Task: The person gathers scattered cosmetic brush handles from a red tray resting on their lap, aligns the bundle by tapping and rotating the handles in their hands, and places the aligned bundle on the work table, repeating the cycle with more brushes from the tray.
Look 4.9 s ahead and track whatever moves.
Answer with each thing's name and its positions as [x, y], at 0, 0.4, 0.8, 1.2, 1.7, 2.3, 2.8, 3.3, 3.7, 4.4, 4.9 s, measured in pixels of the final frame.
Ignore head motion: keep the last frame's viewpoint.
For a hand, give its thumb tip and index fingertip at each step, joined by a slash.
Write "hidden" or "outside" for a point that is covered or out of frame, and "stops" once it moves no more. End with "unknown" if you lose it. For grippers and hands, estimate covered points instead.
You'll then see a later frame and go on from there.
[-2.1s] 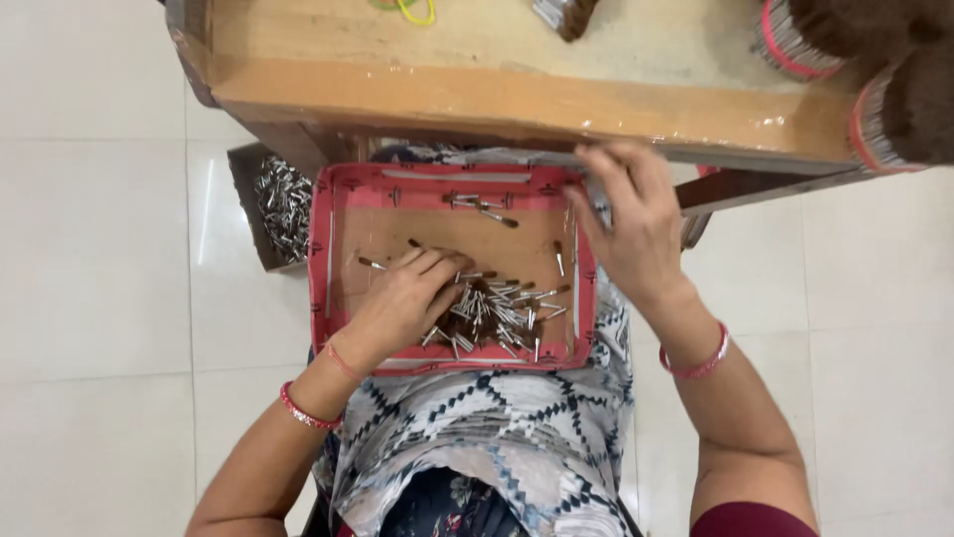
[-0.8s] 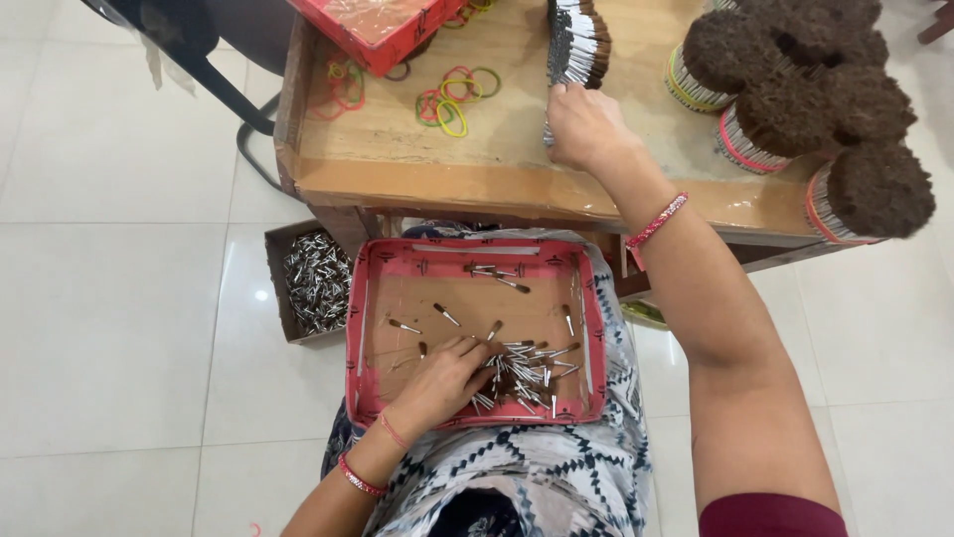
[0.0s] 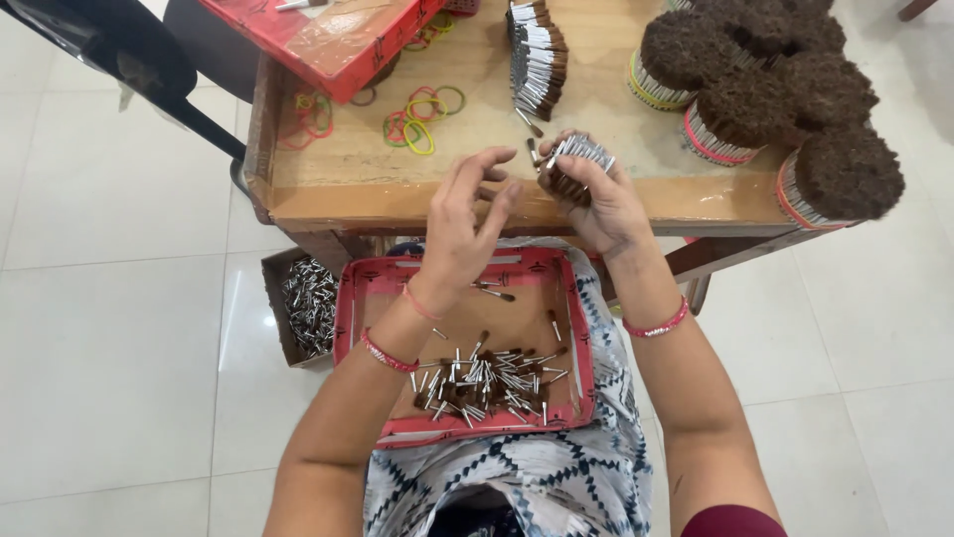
bundle of brown-bristled silver brush heads: [574, 167] [572, 242] [546, 300] [527, 341] [546, 312] [544, 312] [513, 321] [513, 329] [515, 325] [504, 316] [509, 315]
single brown-bristled silver brush head: [534, 152] [534, 152] [534, 152] [534, 152] [567, 154] hidden hidden hidden hidden hidden hidden
left hand: [511, 190]/[509, 153] [532, 236]/[534, 214] [514, 302]/[514, 293] [523, 374]/[545, 300] [534, 144]/[558, 131] [534, 316]/[536, 298] [484, 282]/[502, 268] [518, 306]/[522, 278] [516, 296]/[516, 266] [497, 277]/[492, 253] [505, 278]/[504, 262]
right hand: [567, 161]/[568, 139] [564, 237]/[557, 215] [533, 301]/[536, 283] [508, 335]/[510, 311] [532, 302]/[525, 294] [555, 298]/[534, 280] [538, 300]/[511, 290] [523, 317]/[508, 295] [527, 296]/[500, 281] [520, 292]/[498, 280] [528, 294]/[507, 282]

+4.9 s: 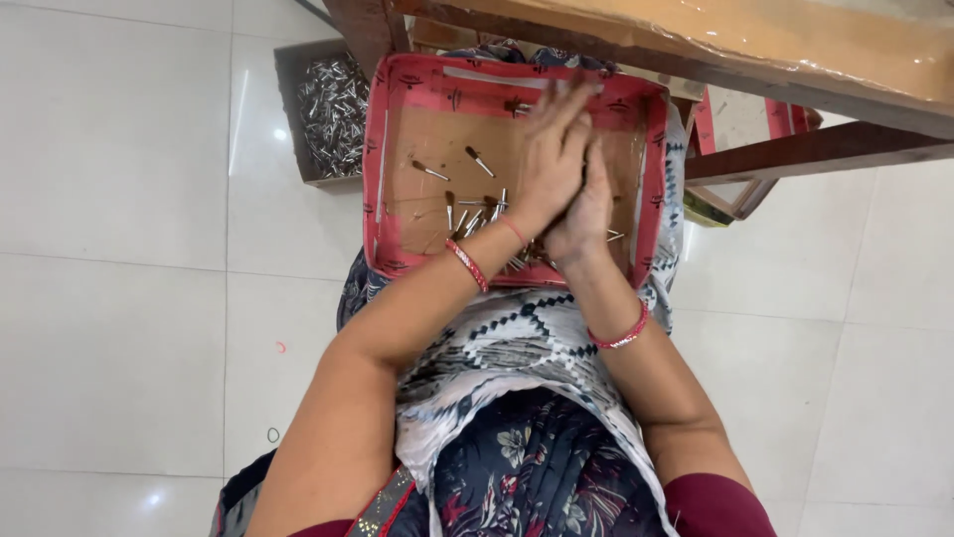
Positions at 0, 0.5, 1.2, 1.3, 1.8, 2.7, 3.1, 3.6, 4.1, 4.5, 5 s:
bundle of brown-bristled silver brush heads: [574, 167] [575, 180] [564, 175] [557, 173] [555, 174] [545, 173] [550, 172] [552, 176] [548, 175] [540, 175] [555, 169]
left hand: [584, 116]/[589, 92] [608, 152]/[609, 119] [539, 209]/[535, 186] [530, 203]/[528, 189] [530, 202]/[523, 192] [537, 190]/[526, 183] [550, 207]/[533, 188] [535, 206]/[531, 188] [531, 177]/[525, 155] [522, 125]/[535, 92] [546, 182]/[550, 168]
right hand: [600, 145]/[575, 121] [607, 154]/[589, 114] [603, 146]/[586, 111] [590, 145]/[579, 113] [597, 145]/[566, 127] [575, 150]/[554, 128] [595, 151]/[558, 128] [589, 152]/[559, 145] [579, 152]/[553, 144] [565, 148]/[544, 138] [583, 151]/[557, 140]

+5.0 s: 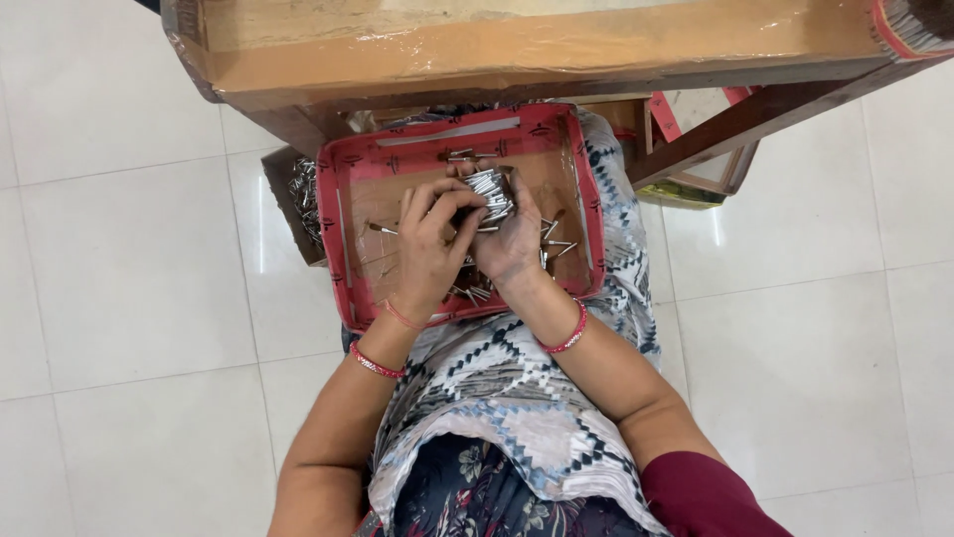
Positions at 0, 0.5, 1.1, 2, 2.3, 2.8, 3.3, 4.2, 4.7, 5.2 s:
bundle of brown-bristled silver brush heads: [489, 197] [487, 196] [484, 197] [485, 204] [484, 209] [471, 217] [491, 215] [459, 200] [451, 207] [447, 208]
left hand: [478, 214]/[476, 201] [474, 232]/[464, 220] [477, 228]/[463, 213] [474, 207]/[457, 184] [470, 222]/[469, 205] [422, 175]/[432, 140] [488, 191]/[484, 144] [440, 149]/[427, 120] [432, 158]/[424, 131] [430, 157]/[421, 132]
right hand: [517, 171]/[487, 169] [528, 169]/[489, 162] [516, 168]/[487, 169] [512, 176]/[478, 173] [518, 175]/[476, 181] [494, 181]/[473, 181] [493, 182]/[462, 166] [466, 173]/[436, 167] [458, 175]/[426, 169] [455, 180]/[433, 169]

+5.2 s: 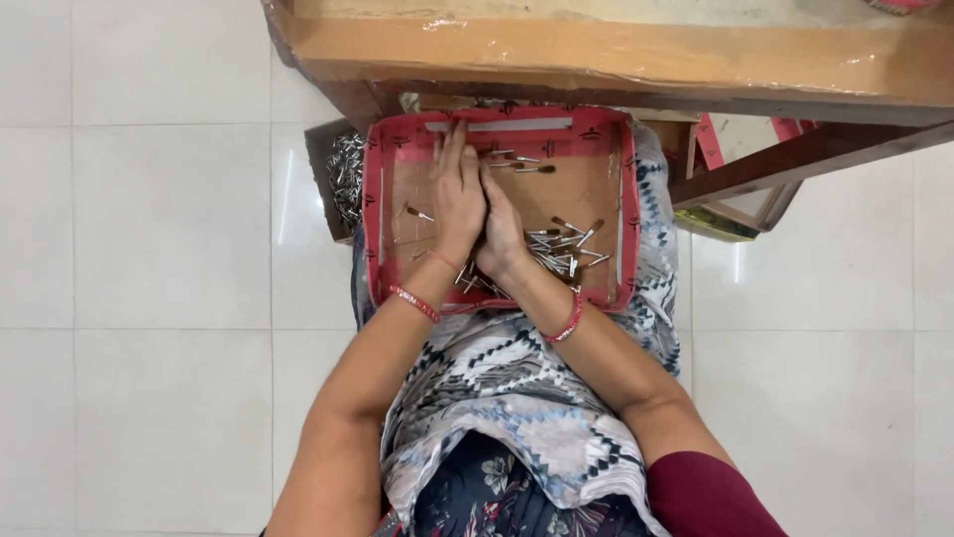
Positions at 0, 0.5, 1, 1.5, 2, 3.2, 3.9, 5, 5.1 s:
bundle of brown-bristled silver brush heads: [479, 201] [473, 203] [476, 203] [477, 200] [479, 200] [493, 191] [495, 187] [485, 200] [485, 201]
left hand: [470, 149]/[464, 122] [465, 149]/[454, 123] [468, 147]/[459, 121] [470, 147]/[461, 116] [471, 147]/[466, 117] [458, 205]/[454, 192] [479, 216]/[472, 216] [442, 176]/[439, 145] [442, 174]/[441, 142]
right hand: [491, 174]/[469, 161] [484, 176]/[464, 160] [486, 173]/[465, 166] [489, 169]/[457, 164] [490, 169]/[459, 162] [525, 160]/[488, 144] [525, 159]/[488, 148] [506, 172]/[486, 170] [502, 173]/[483, 165]

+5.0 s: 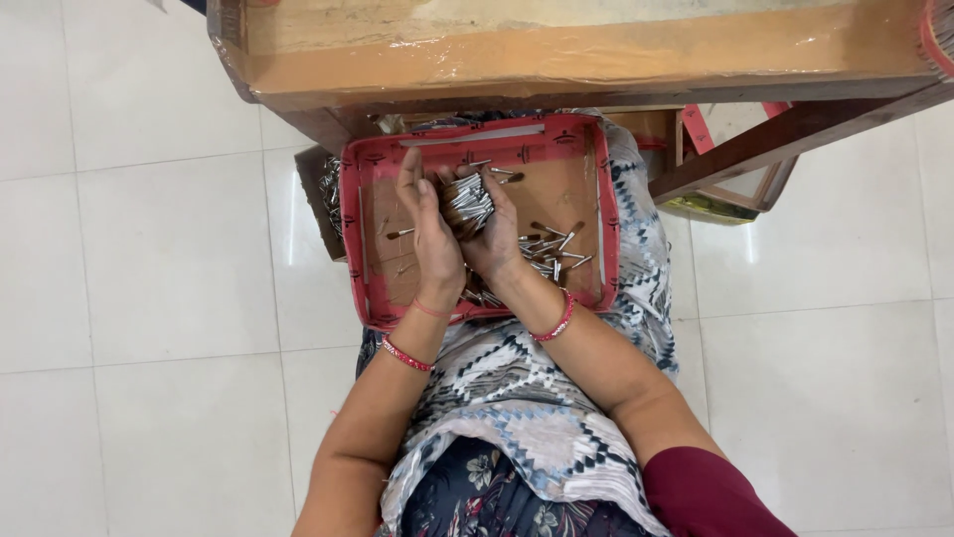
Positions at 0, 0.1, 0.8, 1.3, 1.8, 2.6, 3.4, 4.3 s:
left hand: [419, 184]/[415, 154] [419, 182]/[417, 150] [474, 217]/[461, 210] [441, 187]/[430, 158] [473, 220]/[468, 209] [454, 223]/[446, 220] [455, 222]/[445, 218] [417, 173]/[420, 139]
right hand: [488, 172]/[467, 172] [484, 173]/[464, 168] [502, 163]/[467, 171] [488, 171]/[466, 170] [498, 167]/[465, 166] [510, 162]/[462, 157] [491, 162]/[461, 162] [491, 172]/[466, 171]

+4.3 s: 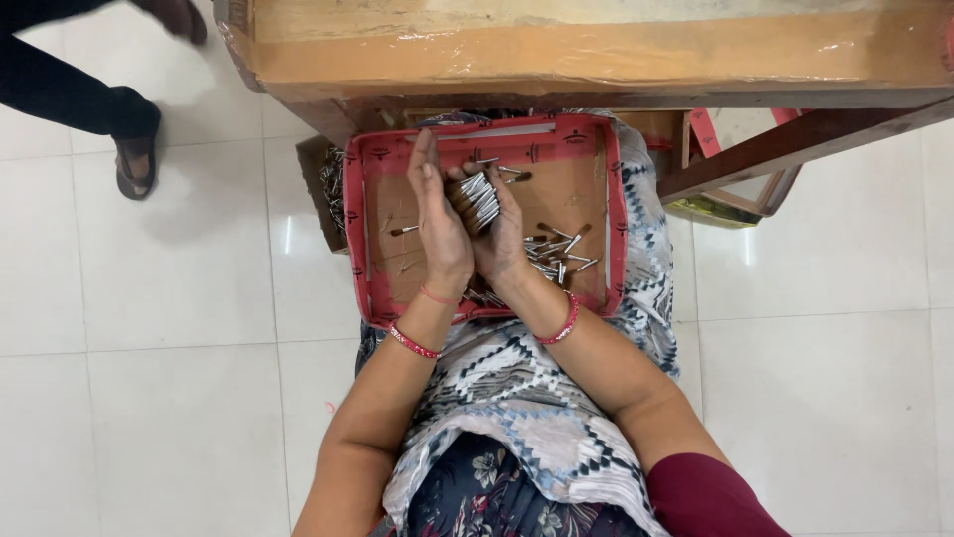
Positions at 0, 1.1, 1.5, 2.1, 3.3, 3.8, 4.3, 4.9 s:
bundle of brown-bristled silver brush heads: [474, 201] [478, 206] [480, 206] [499, 225] [478, 212] [474, 211] [470, 213] [510, 224]
left hand: [424, 169]/[427, 135] [433, 159]/[445, 126] [473, 153]/[465, 121] [497, 189]/[490, 151] [468, 165]/[454, 135] [461, 160]/[449, 130] [456, 159]/[444, 133] [504, 186]/[491, 145]
right hand: [496, 171]/[472, 169] [503, 167]/[480, 170] [491, 181]/[468, 163] [495, 185]/[463, 157] [486, 181]/[461, 173] [481, 183]/[457, 171] [476, 182]/[453, 174] [507, 171]/[481, 152]

